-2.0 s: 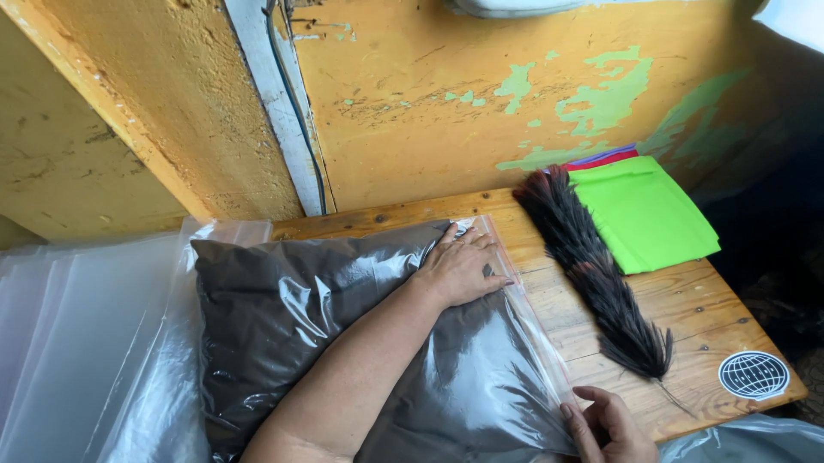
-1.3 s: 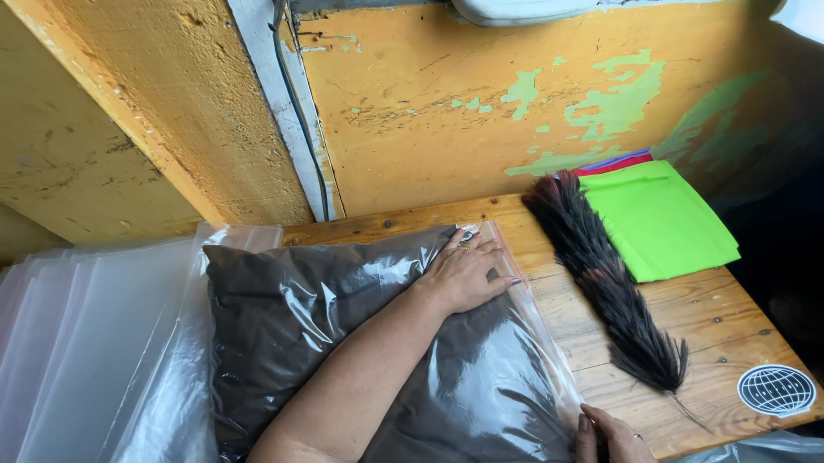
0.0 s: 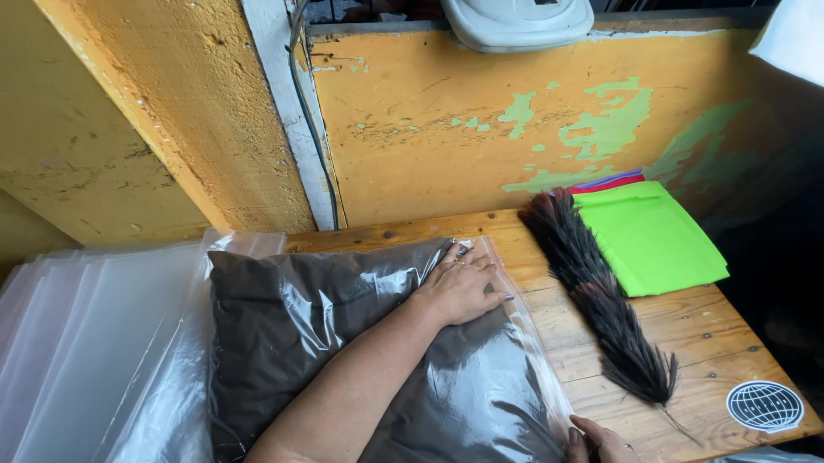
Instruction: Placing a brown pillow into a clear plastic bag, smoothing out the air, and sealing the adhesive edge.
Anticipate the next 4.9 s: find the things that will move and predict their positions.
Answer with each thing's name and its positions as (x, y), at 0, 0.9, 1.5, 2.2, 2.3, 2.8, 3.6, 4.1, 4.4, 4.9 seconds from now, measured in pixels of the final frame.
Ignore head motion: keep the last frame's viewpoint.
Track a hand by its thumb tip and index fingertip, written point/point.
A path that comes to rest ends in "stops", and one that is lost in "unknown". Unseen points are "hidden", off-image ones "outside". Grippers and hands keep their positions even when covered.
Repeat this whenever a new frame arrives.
brown pillow in clear plastic bag: (381, 368) (386, 365) (387, 365) (387, 362) (387, 359) (381, 349) (386, 353) stops
left hand: (510, 294)/(495, 266) (514, 305)/(495, 268) (505, 295)/(493, 267) (502, 287)/(498, 259) (501, 286)/(500, 256) (497, 266)/(517, 234) (486, 271)/(484, 272) (493, 270)/(486, 274) (495, 274)/(492, 278) (492, 271)/(503, 268)
right hand: (575, 430)/(574, 416) (581, 428)/(588, 391) (516, 312)/(520, 319) (505, 290)/(509, 288) (508, 294)/(510, 297) (504, 298)/(508, 289) (519, 308)/(520, 310) (511, 291)/(512, 286) (504, 288)/(507, 280) (502, 291)/(508, 284)

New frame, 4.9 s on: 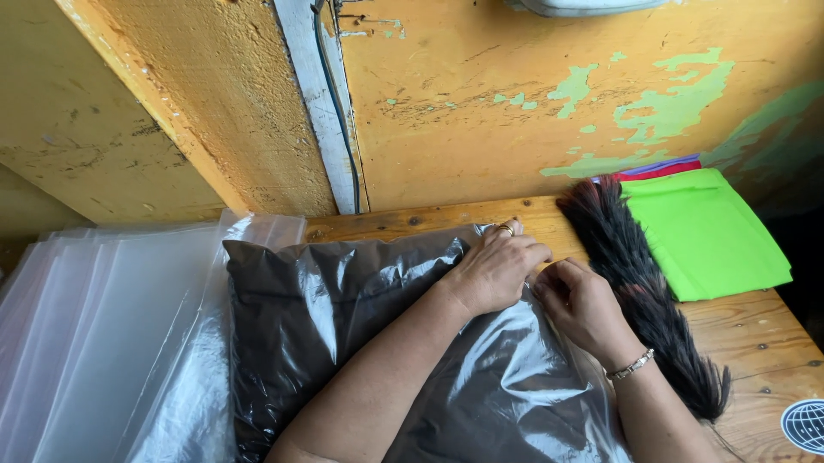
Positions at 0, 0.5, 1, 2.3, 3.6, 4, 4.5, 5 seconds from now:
brown pillow in clear plastic bag: (409, 352) (408, 353) (409, 351) (411, 349) (412, 356) (411, 355) (402, 367) (437, 386)
left hand: (530, 269)/(542, 266) (529, 272)/(550, 256) (530, 259)/(532, 251) (526, 267)/(532, 255) (507, 280)/(533, 252) (508, 269)/(527, 257) (556, 239)/(560, 247) (593, 381)/(575, 307)
right hand: (539, 290)/(545, 282) (540, 290)/(543, 287) (528, 276)/(530, 273) (544, 268)/(542, 273) (571, 367)/(595, 396) (574, 372)/(583, 394) (571, 370)/(577, 370) (623, 380)/(657, 339)

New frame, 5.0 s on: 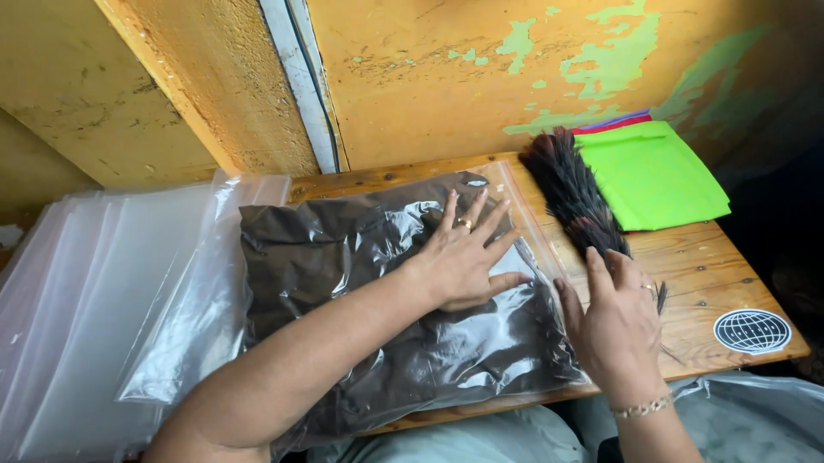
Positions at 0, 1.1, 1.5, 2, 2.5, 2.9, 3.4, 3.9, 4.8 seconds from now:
left hand: (529, 277)/(522, 229) (510, 282)/(513, 246) (510, 268)/(508, 231) (558, 235)/(554, 207) (529, 249)/(528, 215) (530, 247)/(532, 213) (528, 248)/(531, 212) (523, 248)/(527, 224) (524, 247)/(524, 216)
right hand: (560, 282)/(590, 247) (463, 352)/(488, 289) (563, 300)/(567, 284) (559, 285)/(561, 281) (555, 279)/(566, 289) (550, 276)/(559, 281) (536, 248)/(529, 255) (534, 249)/(534, 255) (546, 234)/(541, 245)

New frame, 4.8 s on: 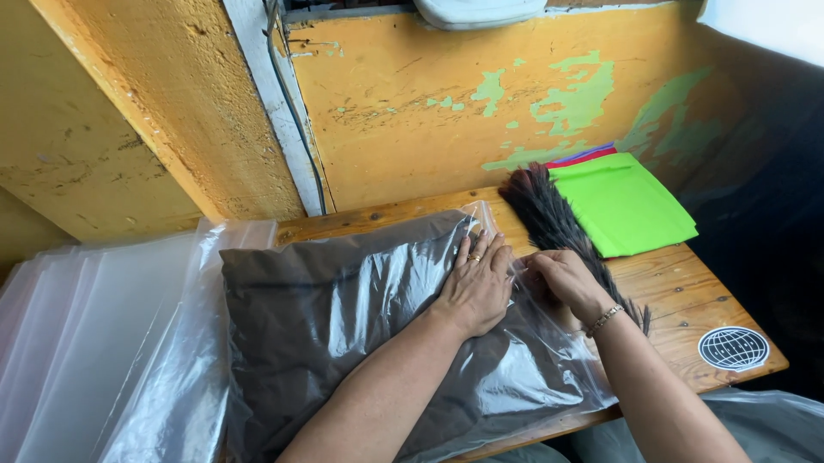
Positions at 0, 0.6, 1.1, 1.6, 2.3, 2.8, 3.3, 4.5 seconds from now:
left hand: (510, 281)/(508, 251) (511, 279)/(510, 246) (511, 278)/(510, 253) (510, 276)/(510, 255) (511, 278)/(510, 248) (506, 278)/(508, 234) (498, 288)/(508, 248) (523, 293)/(504, 276)
right hand: (530, 266)/(526, 277) (521, 272)/(519, 280) (516, 265)/(517, 271) (517, 264)/(516, 271) (514, 255)/(512, 263) (517, 269)/(520, 280) (553, 350)/(570, 375) (557, 326)/(557, 343)

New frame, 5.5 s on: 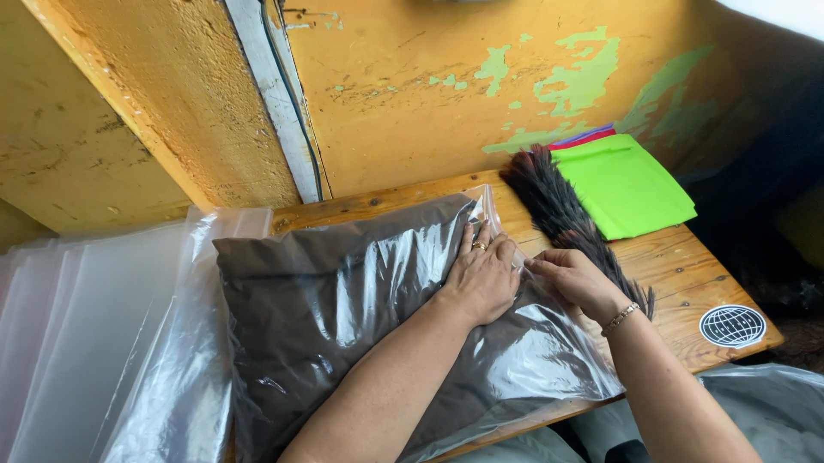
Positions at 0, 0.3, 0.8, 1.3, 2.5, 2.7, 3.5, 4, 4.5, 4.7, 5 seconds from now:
left hand: (521, 271)/(509, 254) (521, 269)/(509, 257) (517, 271)/(506, 261) (517, 271)/(507, 248) (556, 335)/(542, 292) (553, 344)/(535, 295) (551, 346)/(533, 303) (551, 345)/(535, 304) (552, 347)/(546, 323) (551, 346)/(542, 328) (549, 346)/(536, 299)
right hand: (530, 269)/(529, 280) (519, 262)/(522, 270) (524, 268)/(529, 279) (576, 320)/(584, 347) (586, 375)/(582, 359) (592, 383)/(576, 351) (586, 382)/(570, 354) stops

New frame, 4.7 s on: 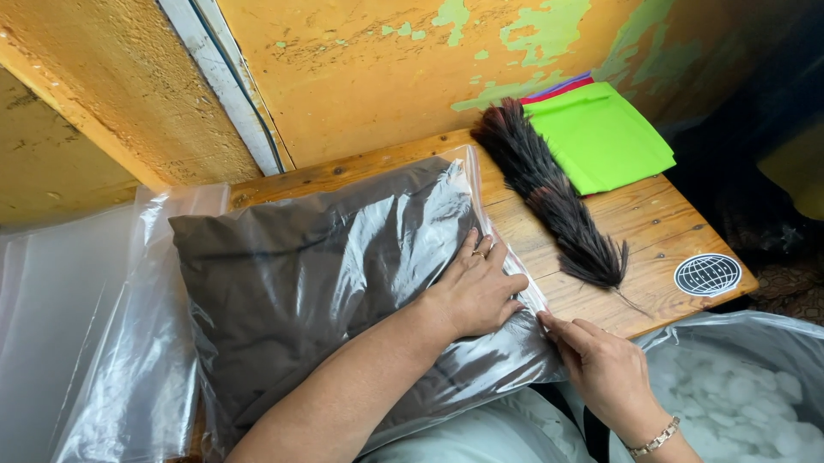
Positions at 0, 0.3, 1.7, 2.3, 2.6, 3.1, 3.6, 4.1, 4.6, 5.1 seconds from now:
left hand: (522, 306)/(514, 289) (521, 306)/(507, 259) (525, 308)/(510, 268) (523, 308)/(525, 217) (525, 307)/(540, 211) (526, 305)/(546, 219) (526, 299)/(547, 216) (536, 299)/(532, 242) (534, 298)/(519, 244) (533, 295)/(517, 245)
right hand: (557, 342)/(542, 315) (558, 341)/(543, 316) (596, 401)/(564, 350) (547, 278)/(542, 268) (516, 250)/(515, 259) (516, 260)/(526, 274) (511, 237)/(509, 251) (541, 292)/(545, 309) (585, 373)/(599, 394) (579, 365)/(589, 385)

